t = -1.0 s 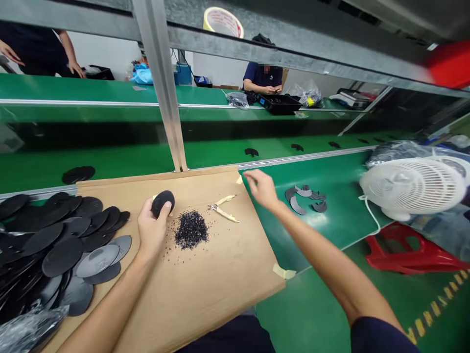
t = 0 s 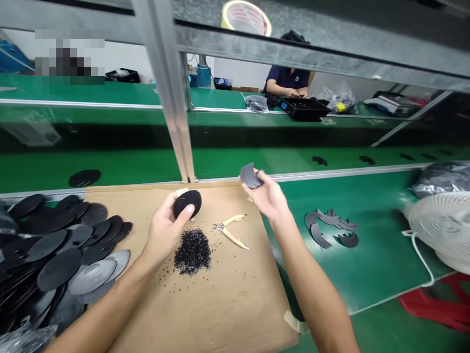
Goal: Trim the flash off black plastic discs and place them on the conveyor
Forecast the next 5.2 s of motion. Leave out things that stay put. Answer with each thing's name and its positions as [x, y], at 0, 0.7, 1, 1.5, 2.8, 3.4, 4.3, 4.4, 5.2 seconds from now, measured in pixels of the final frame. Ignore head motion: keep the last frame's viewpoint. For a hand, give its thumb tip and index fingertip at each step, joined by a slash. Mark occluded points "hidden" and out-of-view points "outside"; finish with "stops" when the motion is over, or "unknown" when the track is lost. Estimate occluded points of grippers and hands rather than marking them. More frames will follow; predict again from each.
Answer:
black plastic disc: [187, 204] [174, 199] [176, 206] [181, 208] [178, 219] [180, 219] [173, 218] [175, 216] [154, 232]
curved black plastic piece: [250, 176] [154, 215] [161, 213] [169, 214] [154, 221] [156, 220] [151, 218] [153, 217] [151, 241]
cream-handled flush cutters: [230, 228] [230, 228] [230, 228] [230, 228] [230, 228] [230, 228] [230, 228] [230, 228] [220, 222]
left hand: [195, 201]/[191, 192] [175, 197]/[180, 189] [177, 200]/[181, 186] [182, 203]/[187, 185] [185, 219]/[183, 208] [186, 219]/[184, 209] [189, 216]/[186, 206] [188, 215]/[187, 208] [168, 229]/[165, 223]
right hand: [256, 169]/[252, 172] [175, 211]/[179, 205] [174, 212]/[182, 204] [182, 204]/[185, 208] [195, 209]/[179, 215] [195, 210]/[178, 215] [190, 208]/[188, 211] [190, 207]/[188, 210] [222, 231]/[219, 215]

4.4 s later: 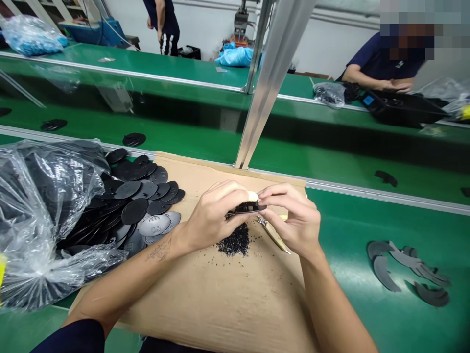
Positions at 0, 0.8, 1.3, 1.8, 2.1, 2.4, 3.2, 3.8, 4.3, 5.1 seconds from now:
black plastic disc: [242, 208] [210, 216] [217, 227] [218, 231] [218, 232] [227, 234] [227, 234] [229, 238] [232, 240] [213, 140]
curved black plastic piece: [252, 209] [219, 216] [225, 229] [226, 234] [228, 235] [234, 237] [236, 238] [239, 242] [242, 244] hidden
cream-handled flush cutters: [273, 231] [271, 226] [246, 233] [247, 234] [254, 233] [261, 238] [260, 235] [258, 239] [256, 239] [285, 231]
left hand: [258, 211]/[257, 203] [225, 216]/[219, 209] [227, 234]/[228, 221] [229, 235]/[229, 227] [231, 237]/[233, 225] [229, 238]/[234, 229] [228, 235]/[235, 229] [231, 240]/[236, 232] [235, 243]/[239, 234] [221, 140]/[218, 136]
right hand: [259, 202]/[257, 205] [270, 234]/[269, 216] [241, 237]/[241, 224] [243, 234]/[244, 224] [249, 232]/[250, 224] [255, 237]/[256, 225] [259, 233]/[253, 220] [259, 230]/[254, 227] [259, 230]/[254, 225] [274, 222]/[275, 215]

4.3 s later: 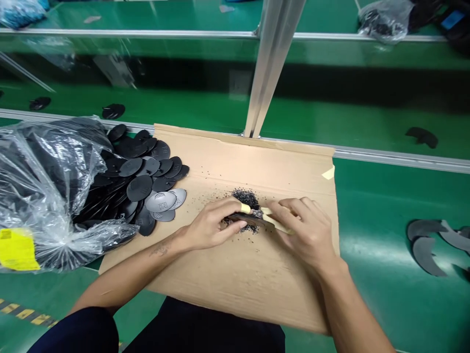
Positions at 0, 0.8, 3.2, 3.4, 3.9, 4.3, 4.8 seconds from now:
black plastic disc: [241, 218] [216, 102] [147, 100] stops
curved black plastic piece: [253, 222] hidden [151, 103] stops
cream-handled flush cutters: [269, 218] [318, 217] [304, 204] stops
black plastic disc: hidden hidden [170, 160] [165, 152] [199, 146] [221, 145] [235, 167]
curved black plastic piece: [422, 136] [422, 136] hidden [376, 167] [236, 177] [250, 171] [251, 178]
left hand: [245, 221]/[249, 212] [227, 102]/[225, 98] [168, 166]/[170, 159] [173, 155]/[173, 146] [176, 114]/[213, 129] [235, 142]/[235, 139] [239, 156]/[243, 156]
right hand: [273, 207]/[268, 202] [292, 198]/[294, 190] unknown

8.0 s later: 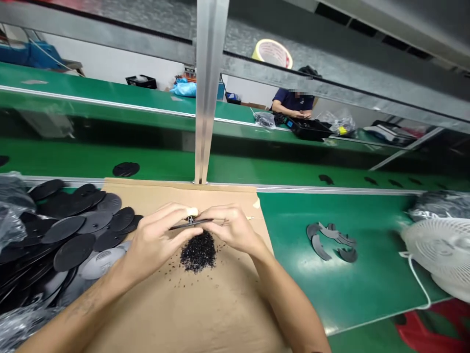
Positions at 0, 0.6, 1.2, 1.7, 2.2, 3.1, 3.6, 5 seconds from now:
cream-handled flush cutters: [232, 214] [232, 214] [232, 214] [232, 214] [232, 214] [199, 238] [200, 238] [209, 248]
black plastic disc: [187, 224] [189, 213] [181, 227] [183, 231] [174, 217] [177, 240] [176, 243] [189, 248]
curved black plastic piece: [198, 223] [195, 213] [190, 224] [192, 229] [185, 222] [187, 243] [187, 244] [197, 252]
left hand: [198, 226]/[198, 215] [187, 212]/[194, 204] [192, 214]/[193, 214] [195, 220]/[197, 222] [184, 215]/[184, 204] [186, 244]/[188, 233] [187, 246]/[188, 236] [180, 247]/[194, 238]
right hand: [196, 220]/[189, 224] [199, 209]/[187, 212] [196, 213]/[190, 214] [197, 218]/[196, 224] [217, 230]/[218, 200] [200, 244]/[198, 229] [201, 242]/[198, 233] [209, 249]/[204, 244]

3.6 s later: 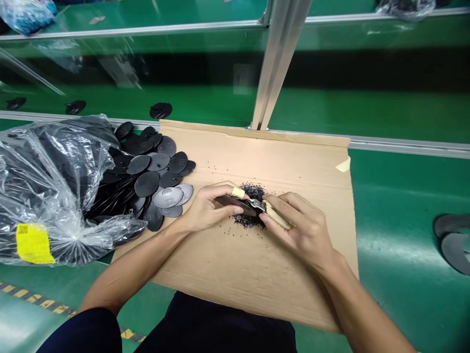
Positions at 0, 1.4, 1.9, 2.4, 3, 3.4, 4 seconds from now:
cream-handled flush cutters: [271, 211] [287, 231] [279, 219] [279, 220] [278, 213] [299, 196] [304, 190]
black plastic disc: [233, 203] [247, 211] [245, 213] [245, 214] [252, 216] [244, 194] [223, 103]
curved black plastic piece: [245, 208] [257, 218] [257, 219] [259, 221] [263, 221] [255, 198] [227, 97]
left hand: [245, 210]/[246, 199] [236, 207]/[254, 203] [247, 216]/[255, 208] [248, 218]/[256, 209] [243, 214]/[260, 208] [246, 199]/[244, 194] [224, 103]/[224, 97]
right hand: [264, 210]/[260, 198] [276, 222]/[271, 215] [278, 208]/[271, 203] [279, 208]/[269, 207] [286, 201]/[277, 199] [287, 196]/[293, 185] [296, 189]/[296, 180]

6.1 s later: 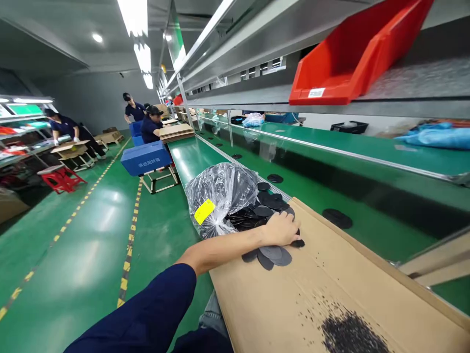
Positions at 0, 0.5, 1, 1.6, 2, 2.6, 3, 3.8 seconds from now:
black plastic disc: [296, 238] [326, 236] [408, 270] [418, 306] [428, 323] [431, 324] [447, 341] [439, 331]
curved black plastic piece: hidden hidden [443, 296] outside outside outside outside outside
left hand: [301, 236]/[294, 225] [328, 238]/[332, 234] [429, 286]/[437, 268] [423, 291]/[452, 289] [429, 308]/[446, 300] [432, 312]/[453, 308] [440, 320]/outside [447, 338]/outside

